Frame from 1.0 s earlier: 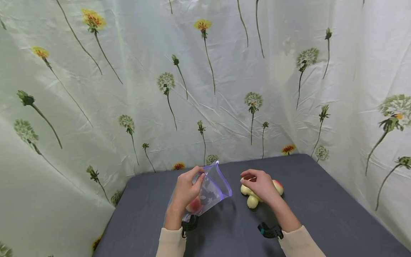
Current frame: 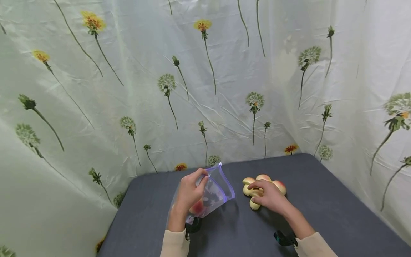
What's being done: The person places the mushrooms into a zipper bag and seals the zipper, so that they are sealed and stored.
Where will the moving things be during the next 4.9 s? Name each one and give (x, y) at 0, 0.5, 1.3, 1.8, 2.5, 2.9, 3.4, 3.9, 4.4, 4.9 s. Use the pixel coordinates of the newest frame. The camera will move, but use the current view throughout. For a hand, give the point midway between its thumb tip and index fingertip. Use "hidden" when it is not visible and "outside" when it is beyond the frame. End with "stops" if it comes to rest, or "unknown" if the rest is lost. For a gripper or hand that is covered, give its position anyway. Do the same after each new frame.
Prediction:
right hand: (249, 195) (251, 203) (254, 206) (253, 206) (253, 205) (253, 203) (253, 200) (253, 198) stops

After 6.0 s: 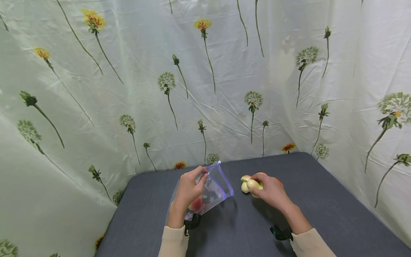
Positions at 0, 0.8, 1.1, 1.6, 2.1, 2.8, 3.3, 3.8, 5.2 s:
cream mushroom with reddish cap: (255, 186) (253, 181) (253, 180) (250, 178) (246, 177) (236, 178) (230, 180) (227, 181) (222, 187)
right hand: (249, 186) (247, 180) (247, 179) (244, 175) (238, 174) (228, 174) (223, 176) (220, 177) (216, 178)

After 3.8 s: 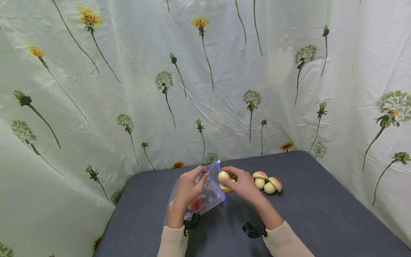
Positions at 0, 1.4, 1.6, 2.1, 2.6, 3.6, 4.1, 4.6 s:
cream mushroom with reddish cap: (226, 181) (221, 186) (214, 190) (204, 198) stops
right hand: (219, 176) (214, 178) (214, 177) (216, 175) (231, 174) (263, 174) (265, 181) (266, 187)

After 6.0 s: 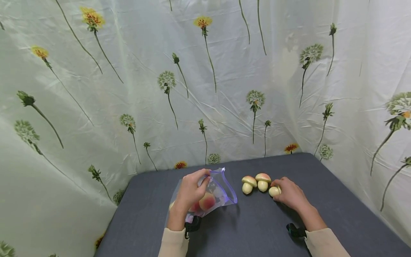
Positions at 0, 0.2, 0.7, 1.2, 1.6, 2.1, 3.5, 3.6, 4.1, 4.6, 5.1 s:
cream mushroom with reddish cap: (277, 190) (277, 190) (277, 190) (276, 187) (275, 185) (273, 182) (252, 183) (250, 183) (240, 183) (232, 183) (226, 184)
right hand: (272, 194) (272, 194) (271, 192) (271, 190) (270, 187) (267, 183) (247, 184) (245, 184) (234, 181) (225, 181) (220, 182)

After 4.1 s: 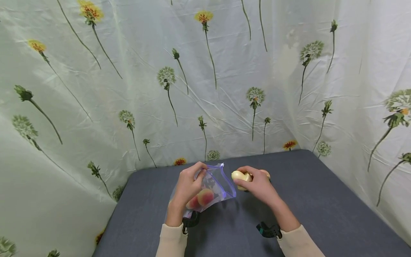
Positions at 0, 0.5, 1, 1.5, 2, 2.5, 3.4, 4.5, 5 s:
cream mushroom with reddish cap: (241, 178) (233, 179) (227, 180) (225, 181) (224, 182) (218, 185) (204, 199) stops
right hand: (235, 177) (225, 177) (221, 178) (219, 178) (218, 178) (216, 178) (219, 178) (250, 170) (254, 170)

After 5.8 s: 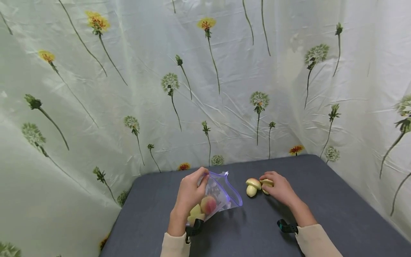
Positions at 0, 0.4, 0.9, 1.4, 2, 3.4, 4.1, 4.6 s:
right hand: (261, 184) (261, 187) (263, 190) (265, 192) (268, 192) (270, 189) (270, 188) (269, 185)

